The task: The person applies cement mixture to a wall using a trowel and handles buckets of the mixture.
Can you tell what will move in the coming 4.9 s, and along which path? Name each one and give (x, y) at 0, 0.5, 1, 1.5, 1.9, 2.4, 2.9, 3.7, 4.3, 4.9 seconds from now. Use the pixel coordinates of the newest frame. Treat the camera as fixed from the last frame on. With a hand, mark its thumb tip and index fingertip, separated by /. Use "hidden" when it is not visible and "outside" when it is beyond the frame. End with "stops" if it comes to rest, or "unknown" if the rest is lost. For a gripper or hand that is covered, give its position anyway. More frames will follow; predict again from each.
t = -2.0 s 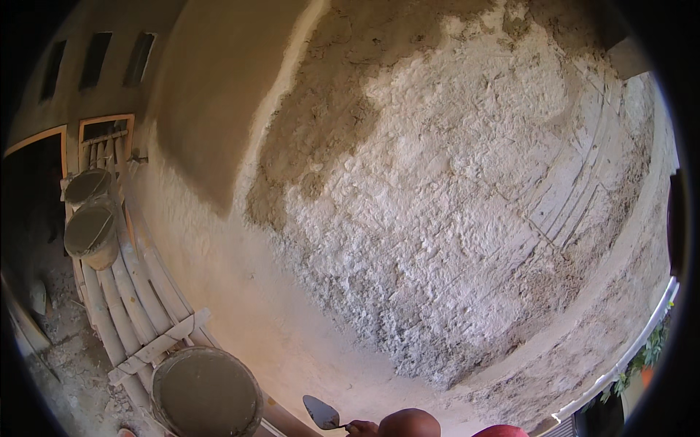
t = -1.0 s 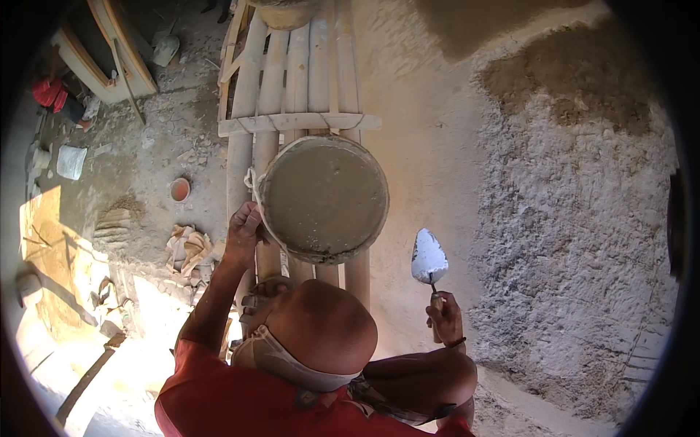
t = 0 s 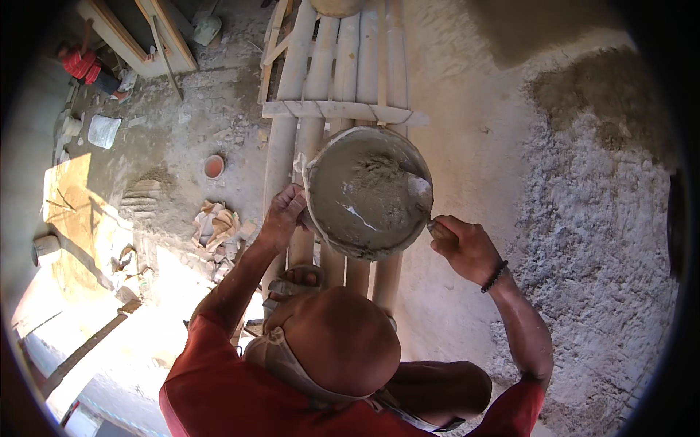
steel trowel with wooden handle: (417, 200) (396, 205) (394, 210) (396, 211) (395, 205) (399, 205) (414, 208) (406, 210) (429, 197) (455, 182)
left hand: (304, 192)/(309, 203) (303, 191)/(310, 199) (307, 193)/(308, 204) (297, 191)/(304, 199) (301, 188)/(305, 199) (304, 182)/(308, 182) (272, 218)/(297, 217) (328, 226)/(321, 223) (324, 221)/(317, 223) (327, 224)/(315, 224)
right hand: (436, 243)/(435, 226) (428, 239)/(421, 222) (427, 244)/(419, 231) (419, 241)/(412, 224) (419, 243)/(415, 221) (405, 241)/(407, 234) (430, 245)/(429, 232) (423, 245)/(419, 229) (420, 225)/(423, 223) (480, 231)/(485, 209)

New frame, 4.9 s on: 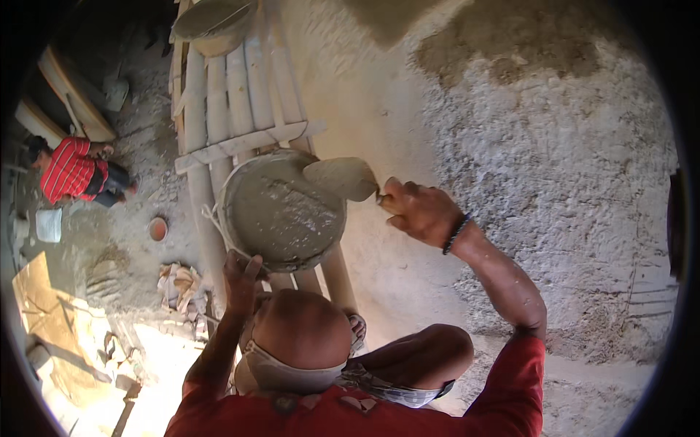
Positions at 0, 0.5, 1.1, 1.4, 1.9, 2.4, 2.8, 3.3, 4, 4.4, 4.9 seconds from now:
steel trowel with wooden handle: (357, 184) (353, 228) (323, 226) (324, 215) (338, 190) (525, 125) (411, 184) (412, 135) (450, 139) (439, 117) (489, 102)
right hand: (396, 219)/(394, 197) (379, 240)/(382, 229) (350, 245)/(358, 233) (350, 238)/(358, 226) (382, 228)/(392, 205) (528, 156)/(526, 154) (443, 209)/(446, 203) (415, 154)/(417, 155) (455, 168)/(455, 167) (467, 175)/(476, 151) (500, 136)/(499, 126)

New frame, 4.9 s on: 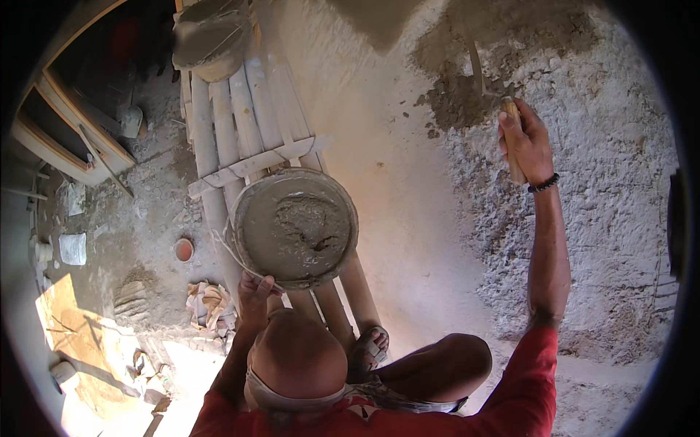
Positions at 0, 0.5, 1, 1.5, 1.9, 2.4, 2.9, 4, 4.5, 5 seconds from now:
steel trowel with wooden handle: (485, 87) (359, 211) (330, 220) (360, 162) (562, 75) (354, 188) (323, 238) (440, 67) (403, 114) (412, 87)
left hand: (271, 278)/(267, 274) (281, 276)/(278, 268) (279, 278)/(275, 268) (275, 278)/(273, 273) (278, 279)/(276, 273) (275, 278)/(272, 272) (278, 279)/(276, 269) (244, 280)/(229, 277) stops
right hand: (501, 122)/(500, 112) (391, 220)/(384, 211) (369, 239)/(362, 220) (440, 201)/(438, 168) (567, 110)/(567, 104) (394, 210)/(389, 195) (356, 252)/(351, 238) (474, 79)/(471, 81) (415, 127)/(419, 128) (413, 104)/(417, 102)

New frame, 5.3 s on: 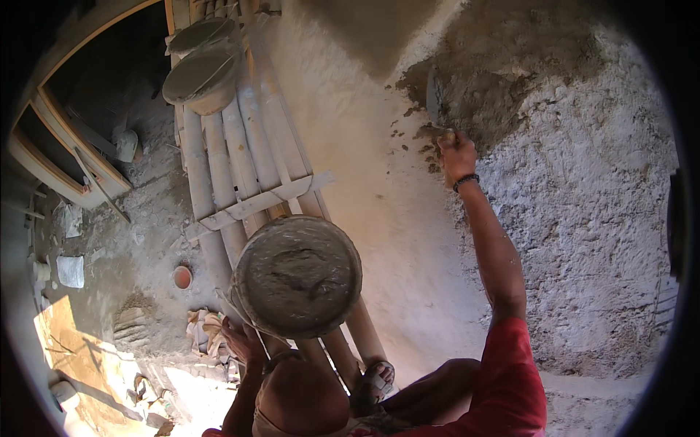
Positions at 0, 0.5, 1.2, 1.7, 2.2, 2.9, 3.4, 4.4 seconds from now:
steel trowel with wooden handle: (437, 114) (504, 113) (557, 81) (358, 253) (321, 274) (371, 256) (579, 164) (317, 293)
right hand: (441, 140)/(445, 135) (519, 149)/(529, 134) (564, 132)/(563, 119) (397, 265)/(390, 254) (355, 289)/(351, 274) (436, 298)/(442, 267) (582, 206)/(580, 199) (353, 304)/(348, 292)

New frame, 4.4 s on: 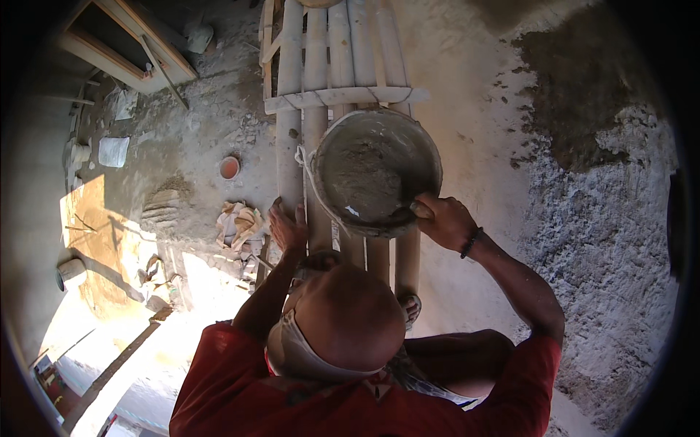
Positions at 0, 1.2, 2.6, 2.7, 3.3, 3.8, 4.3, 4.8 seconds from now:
steel trowel with wooden handle: (390, 194) hidden (407, 172) (431, 161) hidden (463, 167) (435, 154) (385, 188)

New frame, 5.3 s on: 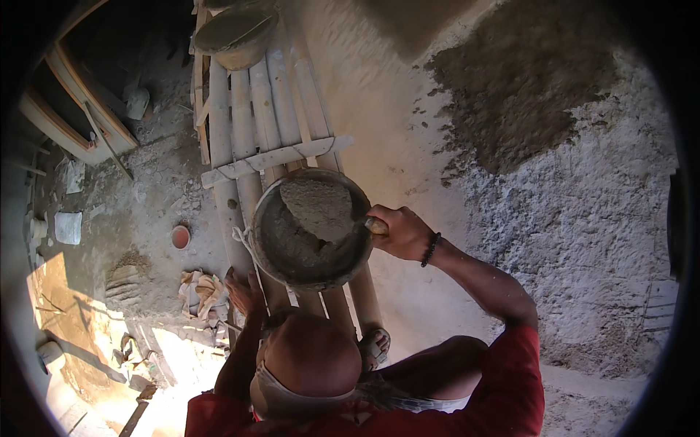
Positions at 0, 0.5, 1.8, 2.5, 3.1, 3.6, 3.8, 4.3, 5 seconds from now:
steel trowel with wooden handle: (334, 214) (424, 66) (326, 237) (423, 84) (490, 84) (448, 72) (473, 61) (508, 44) outside
right hand: (376, 237)/(373, 218) (461, 94)/(457, 94) (360, 248)/(352, 233) (467, 129)/(465, 109) (497, 94)/(502, 86) (463, 81)/(468, 85) (486, 74)/(491, 76) (524, 55)/(529, 64) (541, 15)/(531, 3)

